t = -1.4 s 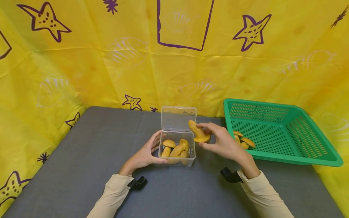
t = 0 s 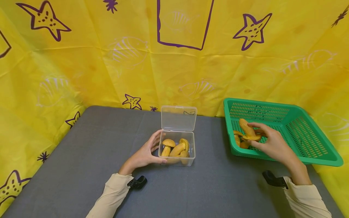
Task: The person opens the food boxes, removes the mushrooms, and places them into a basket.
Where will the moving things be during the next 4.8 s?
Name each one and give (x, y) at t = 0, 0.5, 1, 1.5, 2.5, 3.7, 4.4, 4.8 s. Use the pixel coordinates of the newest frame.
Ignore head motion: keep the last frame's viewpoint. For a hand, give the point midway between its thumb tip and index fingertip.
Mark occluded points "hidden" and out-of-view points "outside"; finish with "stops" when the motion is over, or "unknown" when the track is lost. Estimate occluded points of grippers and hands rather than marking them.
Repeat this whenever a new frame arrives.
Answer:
yellow mushroom with flat cap: (248, 131) (257, 135) (259, 138) (258, 141) stops
right hand: (248, 134) (257, 137) (258, 139) (258, 143) (249, 135) (209, 136) (183, 143) (174, 147)

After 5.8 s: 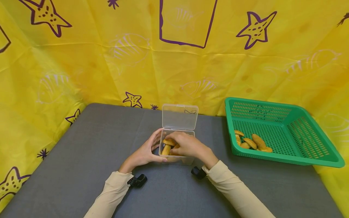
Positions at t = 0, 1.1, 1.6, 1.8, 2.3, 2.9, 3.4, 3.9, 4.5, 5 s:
yellow mushroom with round cap: (168, 146) (168, 147) (170, 147) (170, 147) (171, 145) (182, 137) (195, 130) (215, 125) (237, 122) (247, 122)
right hand: (165, 146) (165, 147) (165, 151) (165, 150) (167, 146) (180, 136) (194, 130) (215, 125) (238, 121) (249, 120)

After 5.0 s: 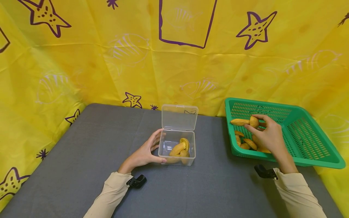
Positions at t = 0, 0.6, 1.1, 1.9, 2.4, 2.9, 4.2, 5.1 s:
yellow mushroom with round cap: (246, 122) (250, 124) (246, 126) (245, 127) (242, 129) stops
right hand: (249, 121) (251, 123) (247, 125) (246, 126) (243, 129) (241, 127) (208, 135) (182, 146)

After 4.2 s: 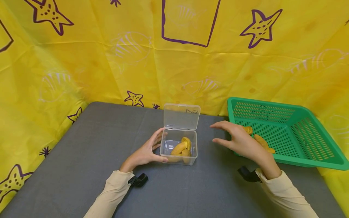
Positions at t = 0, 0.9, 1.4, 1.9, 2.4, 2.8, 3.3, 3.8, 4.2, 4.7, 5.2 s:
yellow mushroom with slender stem: (183, 156) (183, 156) (183, 156) (183, 156) (182, 156) (178, 152) (178, 145) (176, 144) (176, 144) (181, 136) (198, 129)
right hand: (210, 135) (184, 146) (178, 151) (178, 153) (180, 158) (178, 154) (176, 145) (174, 148) (175, 147) (181, 138) (197, 132)

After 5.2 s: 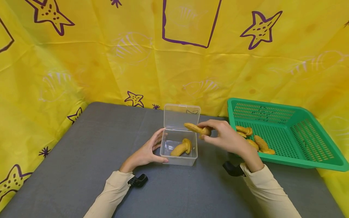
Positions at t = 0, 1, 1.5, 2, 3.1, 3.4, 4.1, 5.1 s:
yellow mushroom with slender stem: (198, 130) (233, 128) (248, 130) (258, 133) (267, 136) stops
right hand: (197, 133) (233, 131) (247, 133) (260, 135) (269, 139) (267, 140) (266, 137) (248, 135)

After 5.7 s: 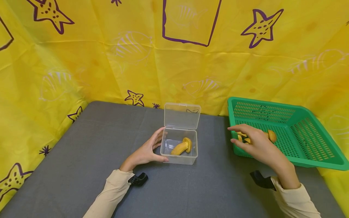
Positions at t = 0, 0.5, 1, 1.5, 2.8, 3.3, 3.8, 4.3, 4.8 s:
yellow mushroom with thick stem: (182, 147) (182, 147) (182, 147) (182, 147) (179, 147) (178, 146) (178, 141) (186, 133) (203, 130)
right hand: (228, 137) (207, 140) (192, 144) (183, 146) (178, 149) (175, 149) (175, 144) (181, 136) (196, 132)

